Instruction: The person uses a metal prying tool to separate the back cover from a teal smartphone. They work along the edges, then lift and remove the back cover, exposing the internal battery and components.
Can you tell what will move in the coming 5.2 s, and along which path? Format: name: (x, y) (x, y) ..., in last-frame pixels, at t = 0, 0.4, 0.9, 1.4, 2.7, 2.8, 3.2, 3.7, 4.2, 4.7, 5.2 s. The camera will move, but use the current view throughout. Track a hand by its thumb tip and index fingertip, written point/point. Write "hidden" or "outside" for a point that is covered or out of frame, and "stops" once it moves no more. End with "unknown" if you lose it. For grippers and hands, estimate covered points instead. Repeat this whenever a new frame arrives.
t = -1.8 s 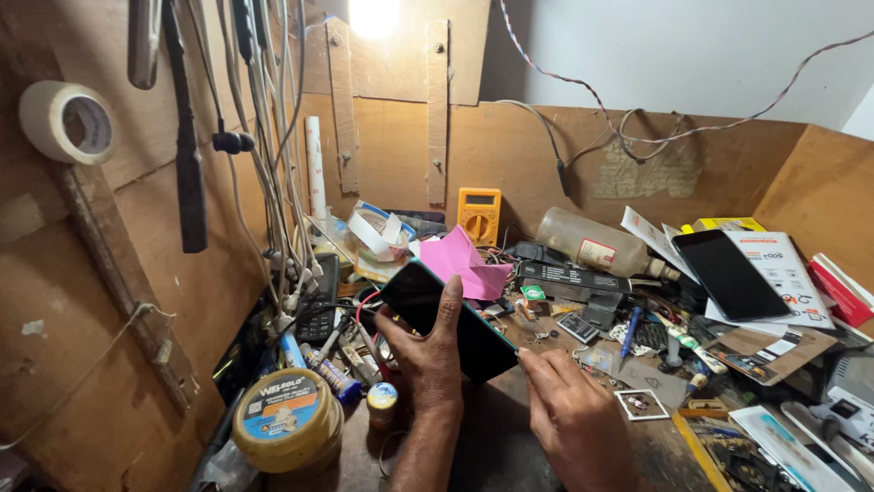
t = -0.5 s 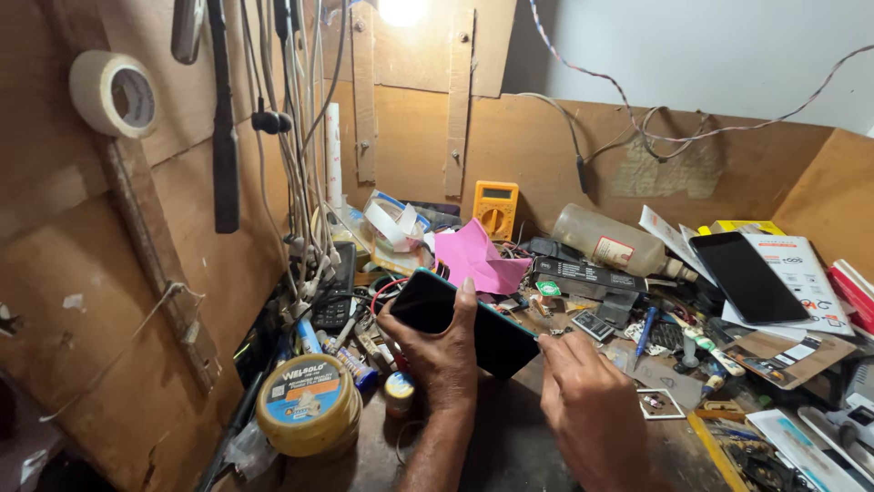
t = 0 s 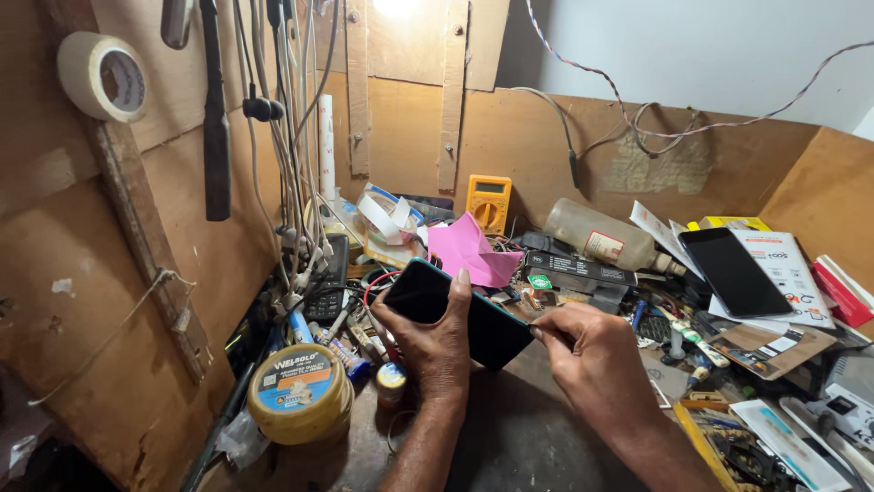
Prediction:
teal smartphone: (459, 314) (459, 313) (462, 320) (482, 321) (474, 320) (469, 319) (474, 319) stops
metal prying tool with labeled handle: (535, 328) (534, 334) (538, 341) (548, 355) (548, 352) (568, 342) (551, 351) stops
left hand: (466, 279)/(401, 285) (464, 276)/(399, 278) (467, 278)/(405, 276) (490, 293)/(479, 280) (486, 289)/(459, 273) (480, 286)/(456, 272) (485, 288)/(467, 273) (488, 290)/(463, 270) (491, 289)/(473, 275) stops
right hand: (539, 332)/(537, 323) (541, 356)/(537, 328) (544, 355)/(544, 344) (552, 362)/(552, 358) (552, 358)/(548, 350) (570, 345)/(566, 337) (555, 356)/(551, 345) (552, 358)/(550, 347) stops

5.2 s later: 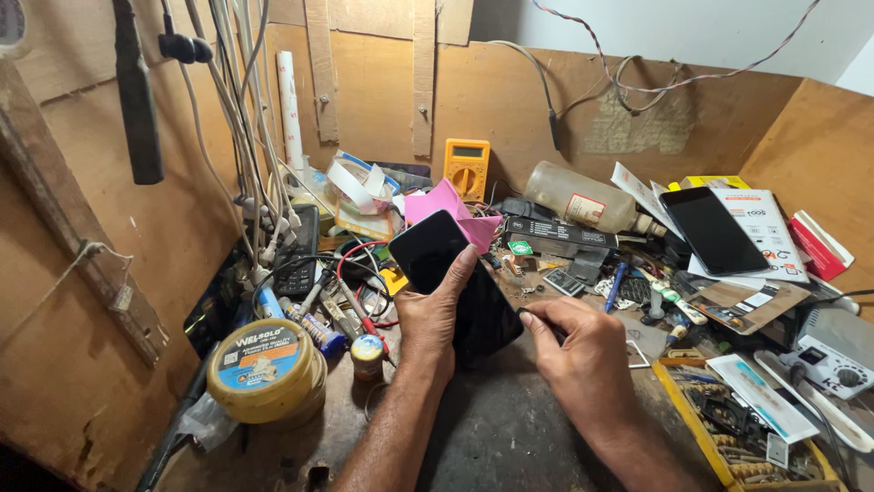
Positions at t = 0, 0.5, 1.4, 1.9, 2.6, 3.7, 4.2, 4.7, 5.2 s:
teal smartphone: (456, 286) (457, 281) (457, 284) (468, 277) (484, 274) (484, 276) (479, 276) (483, 274) (485, 274)
metal prying tool with labeled handle: (523, 313) (520, 311) (520, 311) (531, 303) (552, 300) (550, 297) (541, 291) (543, 288) (547, 284)
left hand: (472, 256)/(450, 239) (474, 257)/(457, 243) (470, 257)/(443, 236) (481, 247)/(466, 235) (484, 263)/(469, 243) (481, 265)/(478, 263) (473, 258)/(473, 248) stops
right hand: (525, 318)/(527, 308) (521, 312)/(524, 312) (522, 312)/(525, 304) (535, 308)/(537, 299) (556, 307)/(556, 297) (556, 309)/(555, 292) (546, 313)/(546, 293) (548, 299)/(548, 285) (549, 287)/(554, 285)

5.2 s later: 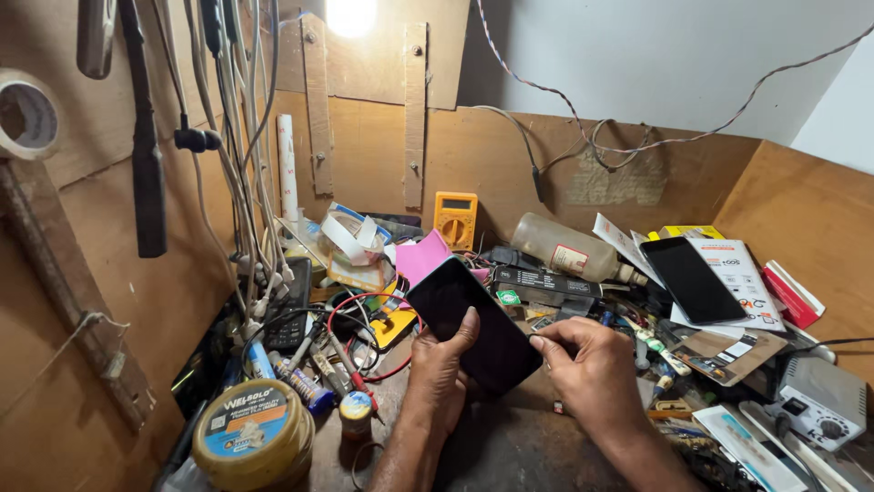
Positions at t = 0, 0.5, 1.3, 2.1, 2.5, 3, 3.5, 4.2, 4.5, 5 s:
teal smartphone: (474, 327) (474, 326) (466, 325) (458, 325) stops
metal prying tool with labeled handle: (534, 338) (531, 335) (552, 363) (539, 391) (541, 395) (536, 400) (535, 410) (542, 406) (546, 420) (555, 397)
left hand: (474, 313)/(467, 301) (473, 315)/(467, 304) (457, 312)/(462, 306) (438, 308)/(449, 303) (436, 307)/(446, 304) (439, 307)/(446, 301) (448, 309)/(444, 317) (452, 311)/(452, 319) (455, 313)/(449, 317) (445, 312)/(444, 296)
right hand: (536, 340)/(541, 338) (530, 333)/(536, 328) (553, 327)/(556, 319) (529, 343)/(521, 352) (538, 345)/(531, 336) (532, 345)/(525, 340) (531, 343)/(526, 352) (533, 341)/(526, 352) (531, 345)/(525, 355) (542, 344)/(533, 348)

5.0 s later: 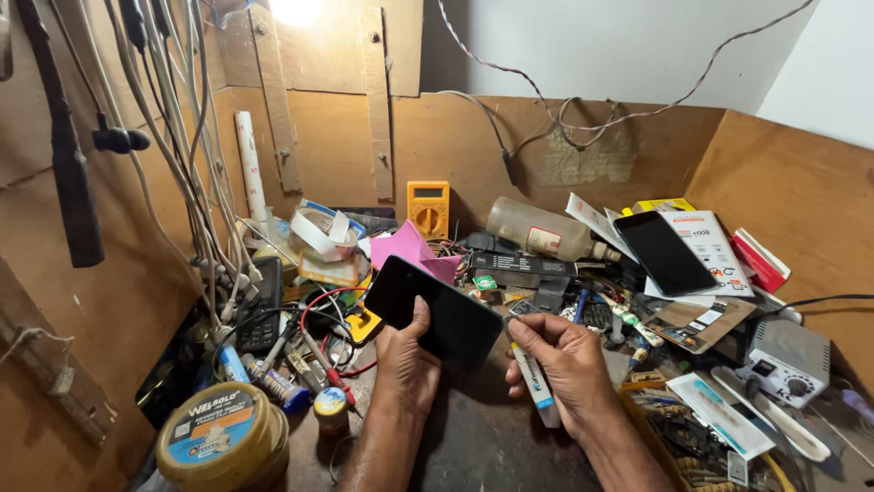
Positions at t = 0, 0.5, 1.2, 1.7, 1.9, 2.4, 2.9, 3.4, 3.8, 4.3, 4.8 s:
metal prying tool with labeled handle: (533, 376) (527, 355) (527, 380) (516, 377) (505, 386) (514, 385) (516, 380) (519, 374) (507, 355) (490, 322) (482, 304)
left hand: (421, 300)/(420, 285) (422, 298)/(423, 290) (436, 287)/(435, 279) (445, 290)/(438, 272) (448, 289)/(446, 276) (456, 293)/(454, 281) (458, 299)/(455, 284) (439, 288)/(449, 278) (435, 289)/(447, 282) stops
right hand: (517, 325)/(509, 330) (521, 324)/(519, 323) (491, 358)/(484, 331) (497, 367)/(492, 311) (490, 381)/(493, 305) (495, 376)/(507, 301) (496, 370)/(507, 303) (495, 365)/(496, 306) (483, 345)/(470, 326) (472, 325)/(477, 333) (461, 308)/(467, 315)

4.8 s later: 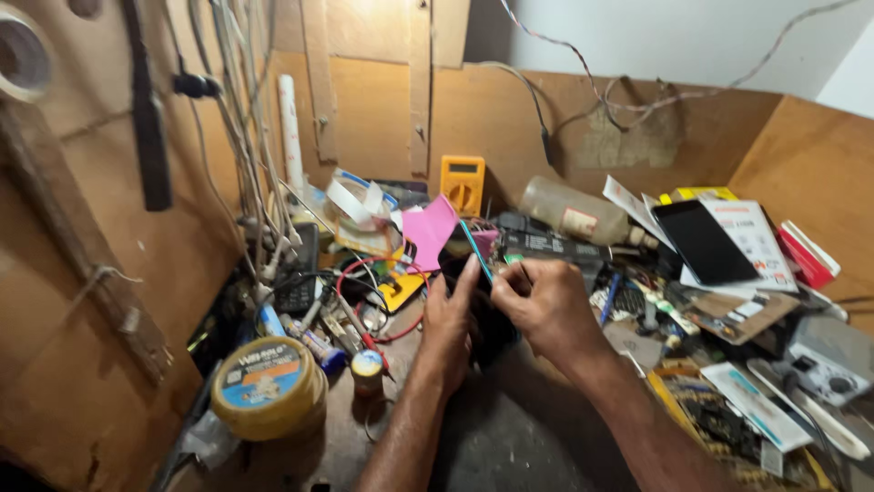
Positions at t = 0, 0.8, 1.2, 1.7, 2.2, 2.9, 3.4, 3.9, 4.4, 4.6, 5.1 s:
teal smartphone: (481, 291) (486, 290) (485, 290) (486, 293) (488, 300) (493, 302) (491, 300) (497, 298) (497, 301) (498, 303) (480, 294)
metal prying tool with labeled handle: (516, 280) (525, 290) (516, 298) (515, 306) (518, 307) (521, 292) (521, 293) (519, 272) (520, 238) (521, 229) (551, 316)
left hand: (468, 264)/(479, 263) (470, 262)/(482, 284) (460, 260)/(490, 284) (461, 266)/(476, 293) (460, 265)/(474, 295) (465, 266)/(476, 295) (463, 265)/(476, 293) (468, 264)/(474, 289) (473, 264)/(478, 294) (473, 264)/(475, 290) (456, 259)/(485, 287)
right hand: (496, 283)/(500, 291) (502, 286)/(509, 307) (496, 296)/(507, 302) (494, 297)/(504, 309) (496, 294)/(502, 305) (499, 280)/(503, 286) (496, 277)/(499, 283) (502, 266)/(508, 278) (499, 238)/(506, 258) (503, 235)/(510, 254) (521, 297)/(528, 290)

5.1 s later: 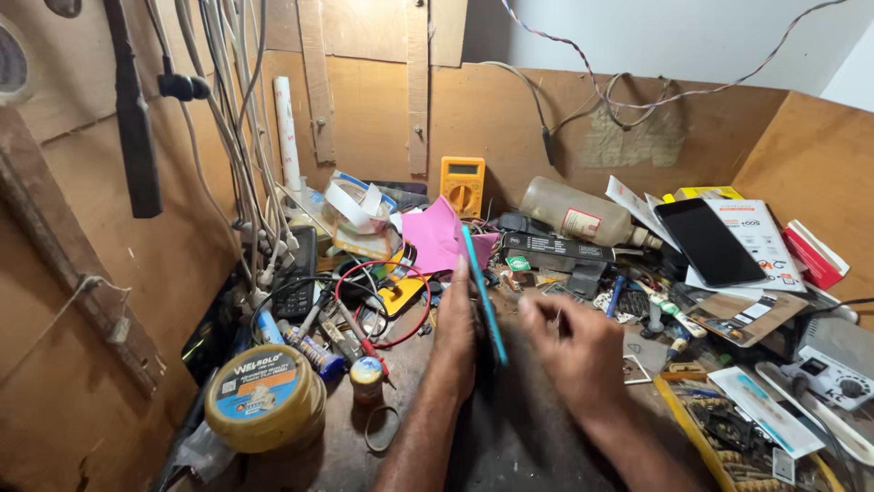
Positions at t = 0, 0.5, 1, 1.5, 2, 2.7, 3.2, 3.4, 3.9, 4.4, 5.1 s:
teal smartphone: (482, 298) (455, 296) (463, 290) (484, 282) (488, 279) (496, 282) (499, 275) (489, 273) stops
metal prying tool with labeled handle: (554, 321) (513, 379) (508, 377) (536, 352) (545, 350) (559, 338) (549, 344) (539, 349) (540, 354) (537, 354) (540, 348)
left hand: (457, 263)/(487, 291) (430, 263)/(487, 289) (443, 263)/(493, 291) (498, 282)/(497, 284) (509, 292)/(503, 283) (488, 288)/(496, 268) (493, 282)/(509, 281) (503, 287)/(512, 284) (496, 282)/(507, 285) (503, 291)/(500, 281) (512, 302)/(485, 273)
right hand: (523, 302)/(530, 295) (489, 357)/(489, 328) (489, 355)/(488, 323) (521, 336)/(523, 306) (526, 330)/(527, 298) (533, 317)/(550, 291) (525, 325)/(530, 303) (515, 332)/(522, 308) (518, 330)/(518, 304) (520, 336)/(521, 304) (522, 334)/(526, 304)

